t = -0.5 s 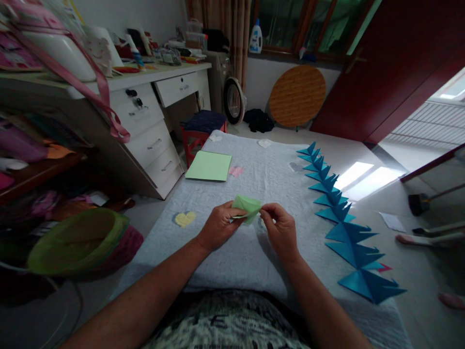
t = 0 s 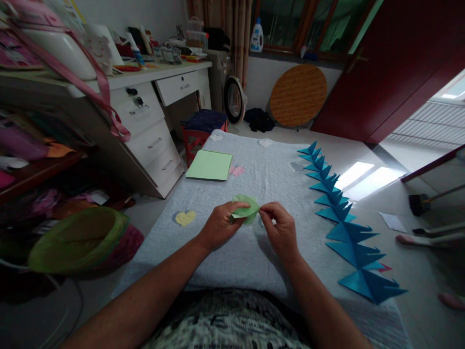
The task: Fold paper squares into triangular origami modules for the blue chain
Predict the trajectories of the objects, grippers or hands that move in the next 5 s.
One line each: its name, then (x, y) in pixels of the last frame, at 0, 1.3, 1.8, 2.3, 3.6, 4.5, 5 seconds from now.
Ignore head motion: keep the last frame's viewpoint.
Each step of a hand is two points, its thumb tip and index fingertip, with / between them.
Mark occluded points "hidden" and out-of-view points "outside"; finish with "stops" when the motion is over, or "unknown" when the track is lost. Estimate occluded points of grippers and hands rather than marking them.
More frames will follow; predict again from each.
left hand: (247, 217)/(252, 208) (246, 219)/(244, 203) (248, 220)/(244, 218) (243, 218)/(248, 212) (247, 220)/(250, 219) (246, 220)/(248, 220) (247, 219)/(248, 214)

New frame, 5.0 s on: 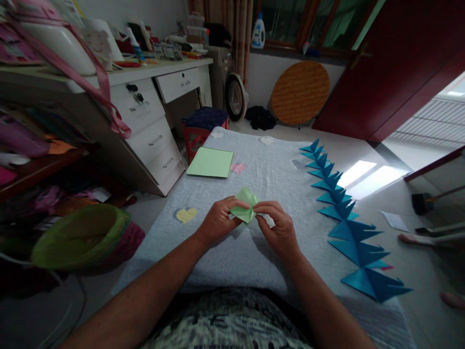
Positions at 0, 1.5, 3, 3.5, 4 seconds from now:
left hand: (249, 217)/(250, 211) (249, 218)/(251, 216) (249, 227)/(252, 230) (250, 220)/(248, 222) (251, 220)/(252, 215)

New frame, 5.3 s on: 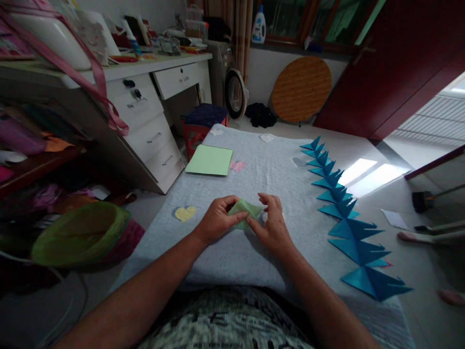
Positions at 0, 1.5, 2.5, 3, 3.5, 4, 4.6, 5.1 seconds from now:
left hand: (251, 215)/(243, 215) (251, 218)/(248, 208) (244, 214)/(247, 198) (247, 215)/(248, 202) (249, 215)/(247, 216) (249, 216)/(248, 219) (248, 215)/(248, 214) (246, 214)/(245, 214)
right hand: (251, 217)/(256, 202) (255, 213)/(256, 210) (259, 211)/(257, 204) (255, 214)/(252, 213) (258, 214)/(249, 213) (263, 213)/(258, 203) (261, 209)/(256, 211) (262, 210)/(256, 210)

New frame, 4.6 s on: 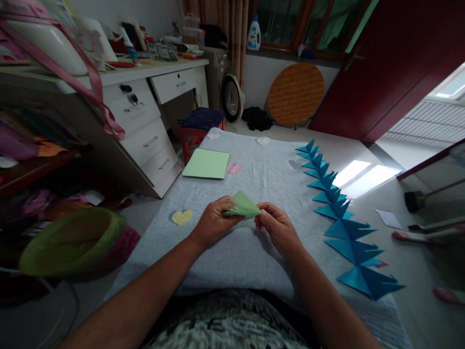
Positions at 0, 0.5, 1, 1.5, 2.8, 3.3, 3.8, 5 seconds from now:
folded light green origami paper: (243, 206) (242, 205) (243, 208) (244, 210) (245, 218) stops
left hand: (245, 217)/(245, 216) (243, 217)/(243, 217) (249, 220)/(246, 222) (245, 223)/(245, 224) (248, 233)/(247, 233) (250, 233)/(248, 233) (249, 231)/(247, 231) (250, 236)/(250, 237)
right hand: (258, 211)/(253, 213) (259, 212)/(253, 212) (257, 212)/(252, 213) (258, 220)/(252, 215) (250, 224)/(254, 219) (253, 214)/(257, 222) (258, 220)/(245, 216) (258, 218)/(252, 217)

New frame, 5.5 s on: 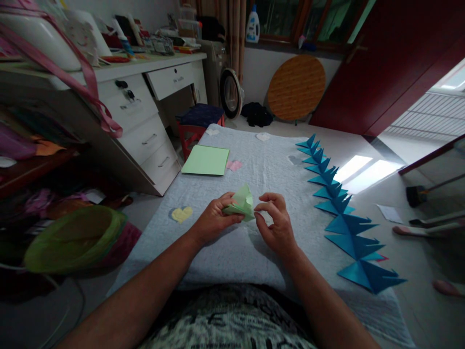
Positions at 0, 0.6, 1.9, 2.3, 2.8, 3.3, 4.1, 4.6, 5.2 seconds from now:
folded light green origami paper: (241, 204) (241, 207) (239, 210) (246, 212) (246, 215) (245, 215) (239, 209) stops
left hand: (247, 219)/(243, 218) (247, 221)/(246, 218) (247, 223)/(246, 213) (249, 226)/(247, 227) (250, 226)/(248, 228) (249, 224)/(249, 226) (241, 210)/(242, 206) (243, 215)/(243, 209) (245, 217)/(242, 212)
right hand: (259, 213)/(254, 212) (254, 215)/(247, 213) (252, 217)/(246, 217) (258, 204)/(256, 219) (252, 212)/(249, 219) (252, 214)/(254, 219) (250, 217)/(248, 215) (251, 217)/(250, 219) (249, 218)/(249, 220)

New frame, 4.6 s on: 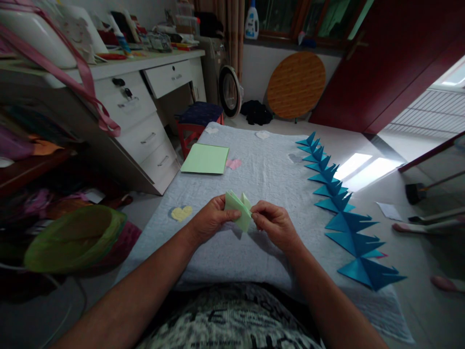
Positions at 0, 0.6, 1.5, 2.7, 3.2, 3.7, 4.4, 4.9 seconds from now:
left hand: (243, 213)/(243, 208) (245, 215)/(242, 210) (240, 214)/(240, 205) (244, 220)/(244, 218) (245, 220)/(241, 221) (244, 217)/(242, 219) (246, 221)/(244, 213) (246, 219)/(241, 204)
right hand: (251, 215)/(250, 218) (249, 216)/(249, 218) (252, 212)/(252, 203) (258, 205)/(255, 204) (258, 207)/(255, 208) (256, 208)/(254, 206) (253, 211)/(251, 210) (251, 214)/(248, 212)

